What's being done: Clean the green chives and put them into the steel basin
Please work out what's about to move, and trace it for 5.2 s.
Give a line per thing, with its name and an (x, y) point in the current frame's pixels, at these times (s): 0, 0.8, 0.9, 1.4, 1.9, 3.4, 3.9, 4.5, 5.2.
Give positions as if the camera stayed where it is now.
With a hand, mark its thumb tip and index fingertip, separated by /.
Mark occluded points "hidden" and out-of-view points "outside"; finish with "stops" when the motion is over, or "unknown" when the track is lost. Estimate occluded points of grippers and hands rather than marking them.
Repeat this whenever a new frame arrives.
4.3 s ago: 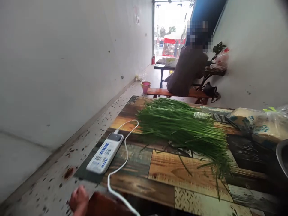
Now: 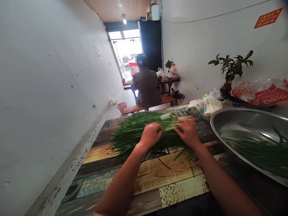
handful of green chives: (151, 130) (155, 134) (158, 135) (157, 138) (159, 140) (155, 135) (157, 137) stops
left hand: (161, 131)/(162, 131) (165, 130)/(167, 130) (169, 133)/(170, 128) (171, 135)/(173, 135) (174, 137)/(175, 139) (169, 132)/(169, 131) (172, 135)/(172, 135) (170, 132)/(170, 134) (173, 136)/(170, 143)
right hand: (176, 128)/(175, 125) (173, 127)/(174, 132) (172, 129)/(172, 133) (190, 132)/(198, 140) (178, 136)/(178, 140) (182, 128)/(180, 127) (175, 131)/(174, 132) (175, 131)/(176, 134) (182, 130)/(182, 132)

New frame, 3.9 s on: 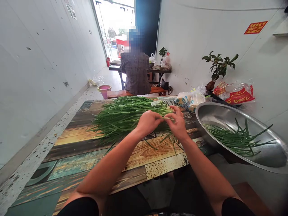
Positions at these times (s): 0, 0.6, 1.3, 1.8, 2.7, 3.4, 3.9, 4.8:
handful of green chives: (148, 121) (146, 121) (147, 121) (143, 120) (142, 119) (144, 121) (139, 117) (145, 120)
left hand: (163, 119)/(162, 120) (161, 116)/(160, 119) (164, 120)/(160, 126) (157, 118)/(156, 123) (156, 119)/(156, 120) (158, 122)/(158, 124) (152, 115)/(150, 118) (161, 118)/(160, 120)
right hand: (166, 116)/(165, 118) (166, 116)/(166, 119) (172, 115)/(172, 117) (175, 121)/(174, 112) (176, 121)/(175, 127) (165, 125)/(161, 128) (170, 110)/(169, 112) (163, 120)/(162, 114)

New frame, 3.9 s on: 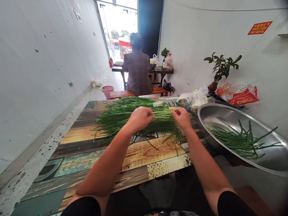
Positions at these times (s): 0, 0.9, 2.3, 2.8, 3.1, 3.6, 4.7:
handful of green chives: (141, 118) (147, 121) (144, 120) (147, 123) (144, 121) (146, 122) (148, 125)
left hand: (154, 116)/(152, 119) (163, 119)/(161, 121) (159, 119)/(157, 121) (163, 125)/(161, 127) (157, 122)/(152, 125) (161, 124)/(155, 127) (166, 122)/(163, 126)
right hand: (172, 111)/(171, 113) (165, 121)/(164, 114) (178, 120)/(182, 127) (165, 126)/(170, 133) (172, 127)/(172, 130) (170, 125)/(171, 128) (166, 127)/(165, 128)

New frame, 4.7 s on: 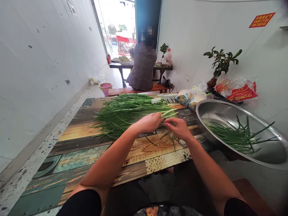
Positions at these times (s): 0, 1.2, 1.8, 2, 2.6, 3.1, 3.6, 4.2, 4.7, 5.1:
handful of green chives: (146, 121) (145, 118) (142, 116) (143, 116) (142, 115) (139, 113) (143, 117) stops
left hand: (163, 118)/(161, 123) (159, 117)/(156, 120) (156, 116)/(152, 121) (159, 117)/(153, 121) (158, 115)/(151, 118) (153, 110)/(148, 115) (158, 117)/(154, 122) (158, 119)/(153, 124) (158, 120)/(153, 122) (159, 119)/(154, 122)
right hand: (164, 124)/(163, 124) (176, 111)/(176, 112) (163, 120)/(162, 115) (162, 119)/(159, 117) (171, 113)/(168, 115) (168, 113)/(166, 110) (167, 118)/(164, 116) (173, 115)/(175, 121) (164, 123)/(164, 125) (166, 120)/(165, 121)

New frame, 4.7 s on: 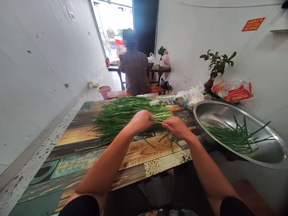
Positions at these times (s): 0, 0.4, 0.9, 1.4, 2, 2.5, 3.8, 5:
handful of green chives: (142, 121) (143, 120) (143, 120) (143, 121) (141, 120) (142, 120) (138, 118) (131, 112)
left hand: (156, 122)/(152, 124) (157, 121)/(153, 124) (157, 121)/(153, 123) (156, 122)/(154, 124) (154, 120)/(149, 123) (154, 120)/(149, 123) (153, 120)/(146, 124) (145, 105)/(144, 110)
right hand: (162, 125)/(162, 127) (164, 122)/(163, 123) (174, 113)/(172, 116) (167, 116)/(167, 118) (177, 119)/(174, 120) (174, 125)/(172, 123) (171, 117)/(170, 124) (169, 110)/(167, 110)

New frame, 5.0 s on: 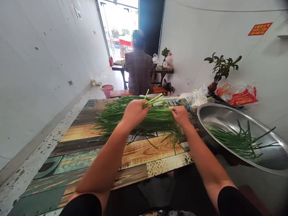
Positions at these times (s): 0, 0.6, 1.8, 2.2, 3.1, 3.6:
handful of green chives: (136, 112) (147, 119) (147, 119) (146, 119) (137, 114) (139, 113)
left hand: (150, 105)/(148, 111) (161, 118)/(160, 119) (162, 119)/(158, 125) (161, 120)/(157, 126) (150, 111)/(148, 114) (149, 107)/(150, 109)
right hand: (173, 111)/(171, 111) (169, 120)/(166, 116) (170, 118)/(169, 123) (182, 113)/(181, 119) (175, 110)/(174, 113) (171, 110)/(169, 110)

